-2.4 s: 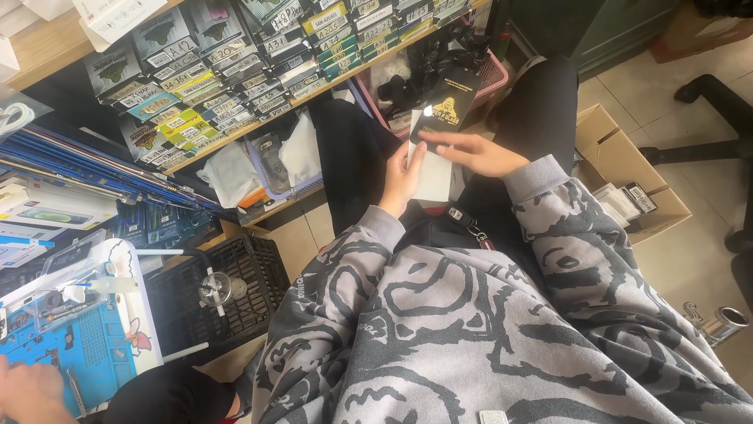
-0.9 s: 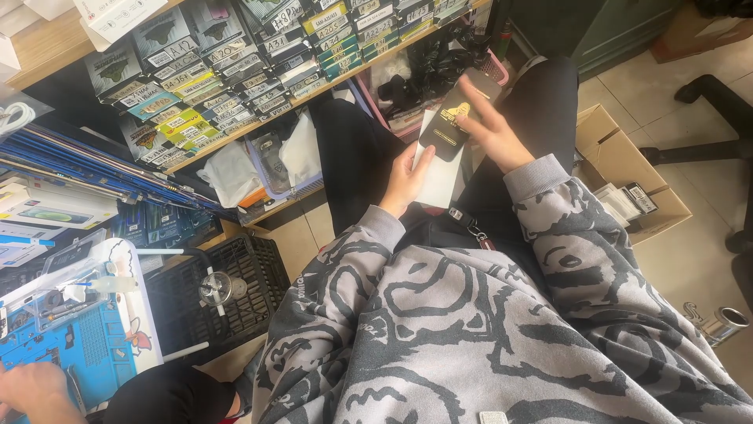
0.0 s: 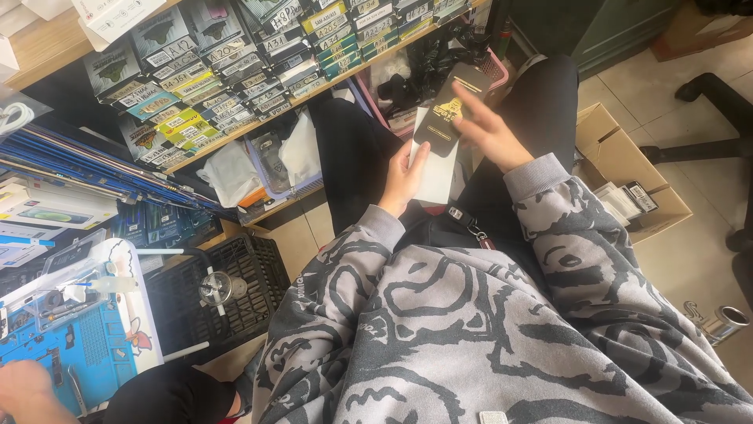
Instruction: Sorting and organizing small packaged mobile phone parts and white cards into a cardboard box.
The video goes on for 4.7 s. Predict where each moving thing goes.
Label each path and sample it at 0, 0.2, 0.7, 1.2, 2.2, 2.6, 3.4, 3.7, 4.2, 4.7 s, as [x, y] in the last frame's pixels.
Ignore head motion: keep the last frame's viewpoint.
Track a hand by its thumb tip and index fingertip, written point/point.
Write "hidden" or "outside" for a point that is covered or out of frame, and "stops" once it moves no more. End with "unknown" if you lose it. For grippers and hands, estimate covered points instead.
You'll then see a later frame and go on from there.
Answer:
black screen protector with gold logo: [452, 110] [446, 107] [454, 112] [438, 103] [451, 110] [453, 110] stops
right hand: [455, 120]/[454, 84] [435, 153]/[421, 132] [466, 106]/[482, 68] [433, 153]/[418, 140] [458, 115]/[459, 80] [445, 136]/[426, 130] [435, 157]/[420, 132] [444, 133]/[430, 120] [449, 129]/[448, 94] [458, 111]/[456, 83]

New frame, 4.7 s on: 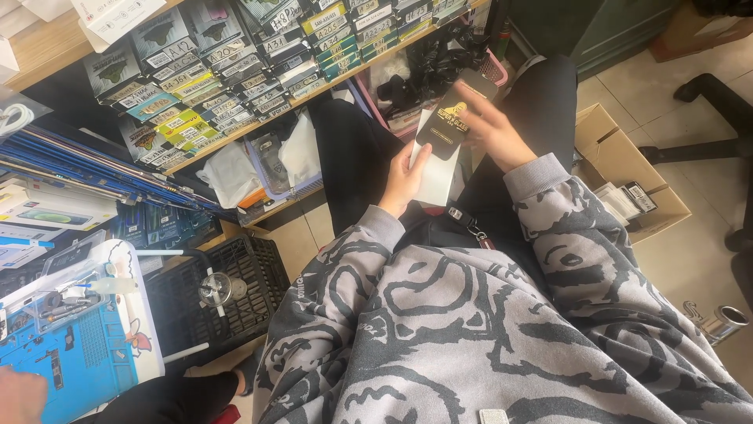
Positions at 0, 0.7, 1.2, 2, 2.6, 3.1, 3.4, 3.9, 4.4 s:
black screen protector with gold logo: [456, 114] [438, 106] [439, 105] [453, 112] [455, 115] [455, 113] [456, 119] [458, 115] [454, 111]
left hand: [433, 144]/[438, 149] [418, 139]/[425, 142] [419, 139]/[425, 145] [428, 145]/[433, 149] stops
right hand: [458, 112]/[456, 84] [434, 156]/[418, 141] [445, 130]/[435, 133] [437, 156]/[422, 135] [470, 101]/[478, 71] [441, 141]/[424, 140] [472, 103]/[468, 76] [440, 151]/[421, 138] [477, 98]/[496, 70]

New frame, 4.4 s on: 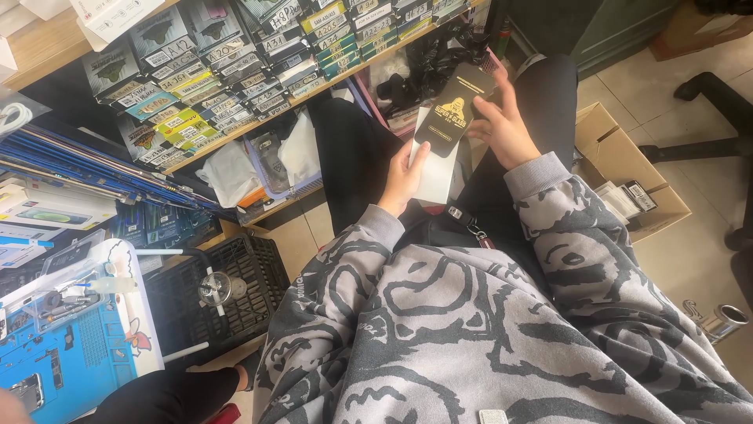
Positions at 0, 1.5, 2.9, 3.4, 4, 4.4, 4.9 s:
black screen protector with gold logo: [454, 110] [467, 92] [456, 112] [447, 113] hidden hidden hidden
single white paper sleeve: [435, 173] [437, 167] [439, 170] [436, 168] [434, 165] [456, 131] [656, 134]
right hand: [477, 97]/[495, 68] [473, 96]/[473, 89] [476, 101]/[480, 77] [459, 117]/[457, 96] [448, 131]/[443, 123] [479, 104]/[478, 98] [701, 147]/[701, 141]

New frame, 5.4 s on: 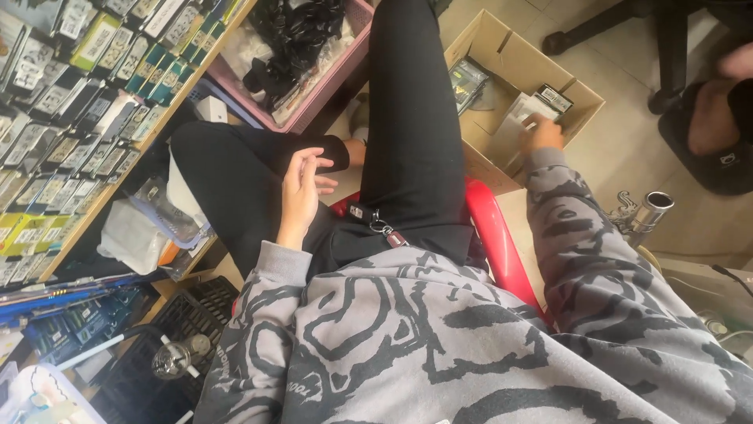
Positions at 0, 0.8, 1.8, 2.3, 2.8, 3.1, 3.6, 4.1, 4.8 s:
stack of white paper sleeves: [509, 138] [509, 138] [516, 127] [499, 139] [508, 128] [498, 137] [523, 83] [345, 188] [322, 118]
left hand: [311, 158]/[321, 152] [316, 159]/[325, 153] [312, 159]/[321, 153] [312, 160]/[321, 153] [314, 158]/[324, 151] [313, 156]/[325, 151] [313, 156]/[324, 151] [294, 141]/[391, 133] [322, 152]/[388, 160]
right hand: [525, 136]/[523, 128] [525, 142]/[540, 110] [525, 137]/[543, 113] [492, 158]/[496, 137] [510, 148]/[512, 120] [501, 171]/[507, 138] [527, 101]/[542, 80] [397, 194]/[377, 169] [450, 33]/[441, 38]

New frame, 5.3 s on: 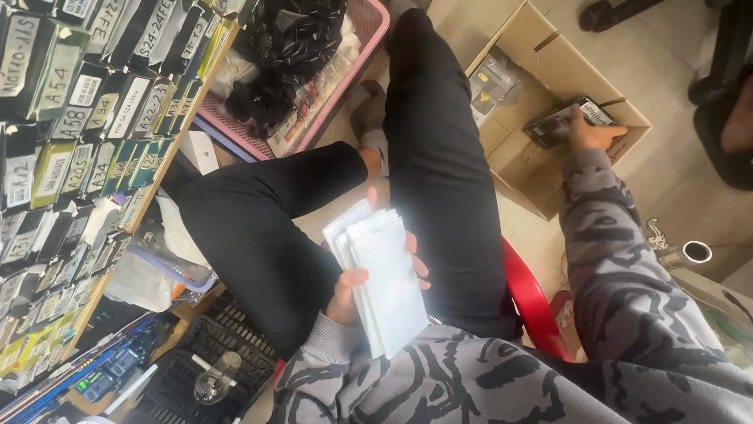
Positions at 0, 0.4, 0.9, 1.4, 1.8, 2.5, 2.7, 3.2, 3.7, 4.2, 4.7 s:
stack of white paper sleeves: [379, 278] [369, 273] [369, 288] [366, 296] [331, 262] [164, 261] [176, 250] [153, 249] [246, 226] [271, 207] [280, 189]
silver and black screen protector box: [566, 122] [545, 124] [553, 114] [479, 104] [445, 97] [297, 241] [296, 237] [292, 239] [278, 226] [296, 220] [290, 214]
left hand: [368, 273]/[392, 215] [371, 268]/[365, 205] [377, 281]/[374, 226] [373, 286]/[365, 240] [303, 234]/[335, 216] [127, 264]/[112, 207] [151, 248]/[122, 205] [165, 243]/[105, 205] [223, 263]/[259, 200] [282, 248]/[264, 198] [335, 250]/[237, 183]
right hand: [576, 106]/[617, 125] [568, 107]/[587, 108] [579, 126]/[585, 114] [485, 144]/[491, 134] [446, 154]/[447, 103] [299, 305]/[284, 226] [291, 298]/[280, 217] [282, 292]/[268, 211] [270, 258]/[253, 169] [292, 235]/[272, 137] [289, 220]/[277, 134]

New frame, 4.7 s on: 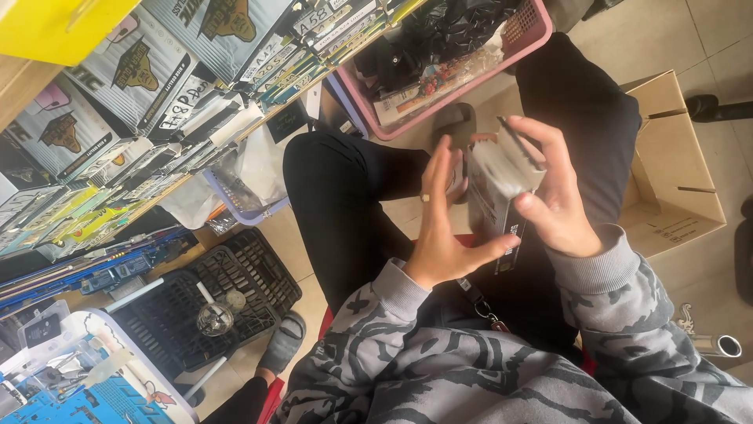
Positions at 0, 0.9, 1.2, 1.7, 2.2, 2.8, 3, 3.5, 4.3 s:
silver and black screen protector box: [501, 196] [481, 182] [487, 177] [486, 176] [491, 179] [482, 182] [482, 182] [478, 184] [479, 226]
left hand: [519, 242]/[446, 146] [481, 216]/[452, 148] [482, 216]/[455, 147] [484, 217]/[455, 146] [486, 219]/[461, 150] [480, 217]/[459, 149] [481, 218]/[459, 151] [489, 217]/[448, 148] [463, 190]/[458, 161]
right hand: [514, 202]/[511, 116] [515, 152]/[493, 126] [532, 136]/[505, 111] [528, 133]/[498, 121] [509, 150]/[499, 129] [504, 148]/[489, 134] [503, 147]/[489, 133] [489, 162]/[477, 138] [470, 173]/[469, 163]

